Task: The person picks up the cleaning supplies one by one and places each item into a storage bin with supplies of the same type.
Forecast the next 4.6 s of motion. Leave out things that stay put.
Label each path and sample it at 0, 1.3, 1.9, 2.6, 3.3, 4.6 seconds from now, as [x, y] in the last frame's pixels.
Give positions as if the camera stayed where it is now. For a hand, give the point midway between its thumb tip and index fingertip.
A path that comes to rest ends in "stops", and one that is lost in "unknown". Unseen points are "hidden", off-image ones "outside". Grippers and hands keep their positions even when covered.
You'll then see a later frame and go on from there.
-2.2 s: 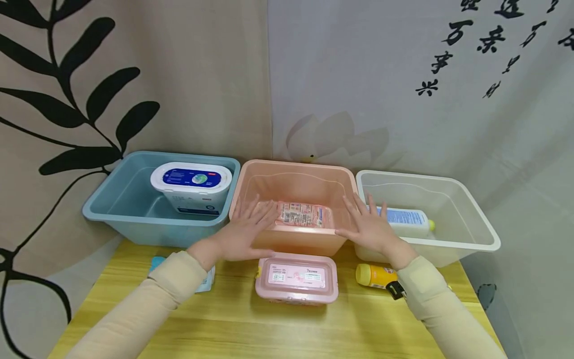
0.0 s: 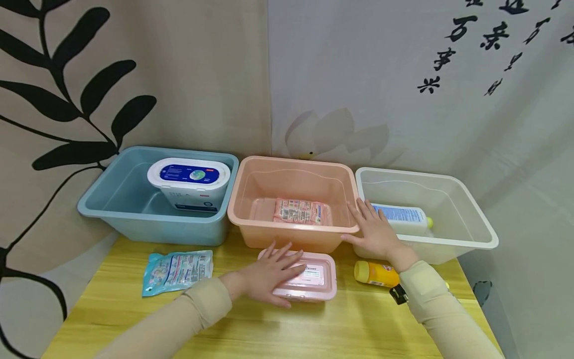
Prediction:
pink lidded plastic box: [296, 276] [292, 280] [284, 269] [255, 249] [197, 221] [187, 179]
left hand: [294, 285] [287, 287] [272, 277] [243, 257] [189, 233] [181, 186]

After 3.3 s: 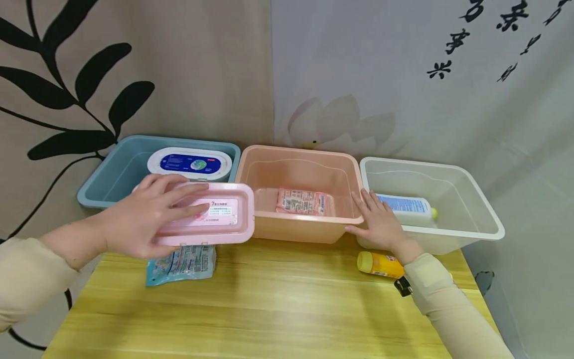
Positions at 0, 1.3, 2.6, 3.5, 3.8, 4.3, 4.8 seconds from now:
pink lidded plastic box: [199, 214] [188, 170] [180, 176] [186, 182] [183, 187] [185, 191] [186, 197]
left hand: [192, 226] [182, 177] [177, 182] [181, 187] [178, 189] [179, 194] [185, 198]

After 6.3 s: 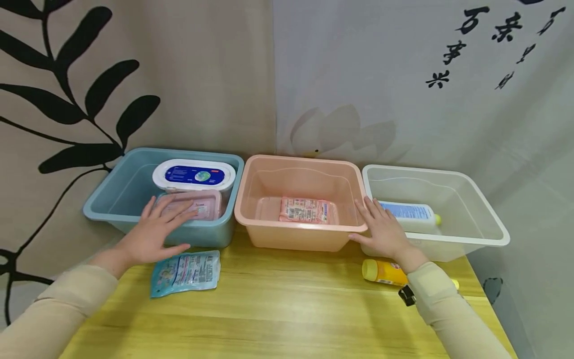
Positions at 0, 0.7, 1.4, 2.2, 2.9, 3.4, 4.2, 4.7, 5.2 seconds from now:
light blue refill pouch: [186, 273] [186, 273] [186, 273] [186, 273] [193, 274] [195, 275] [209, 269] [218, 265] [225, 262]
left hand: [189, 229] [182, 256] [193, 277] [202, 275] [208, 276] [211, 277] [223, 274] [232, 271] [239, 268]

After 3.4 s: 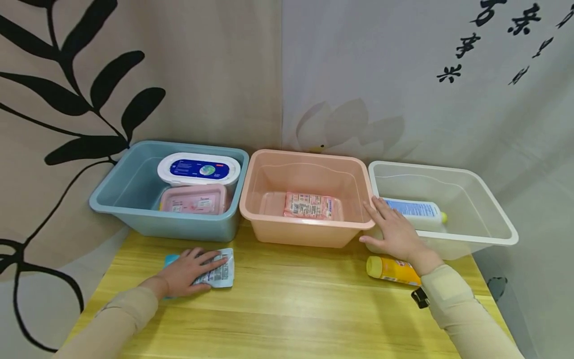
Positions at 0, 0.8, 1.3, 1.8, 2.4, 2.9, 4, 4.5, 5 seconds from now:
light blue refill pouch: [200, 269] [214, 264] [223, 260] [230, 257] [236, 252] [239, 250] [257, 222] [263, 212] [269, 202]
left hand: [216, 272] [228, 269] [237, 266] [243, 263] [250, 260] [254, 256] [272, 229] [278, 218] [283, 209]

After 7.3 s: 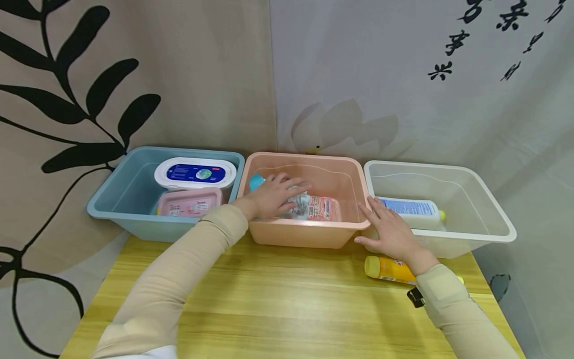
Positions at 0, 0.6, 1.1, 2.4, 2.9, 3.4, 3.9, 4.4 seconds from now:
light blue refill pouch: [281, 200] [283, 213] stops
left hand: [300, 196] [298, 197] [292, 199] [276, 204] [268, 205] [254, 209] [249, 214] unknown

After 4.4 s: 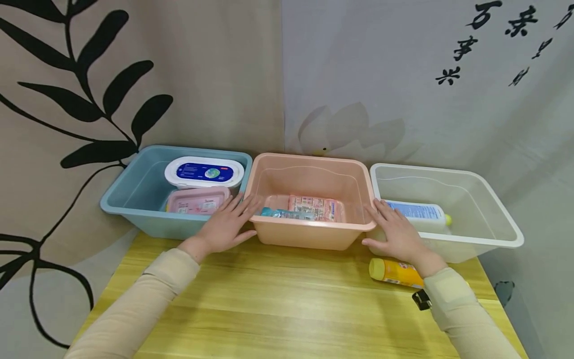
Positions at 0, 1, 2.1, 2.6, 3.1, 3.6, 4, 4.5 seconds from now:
right hand: [358, 223] [399, 247] [427, 277] [423, 275] [420, 277] [422, 276] [425, 280] [433, 280]

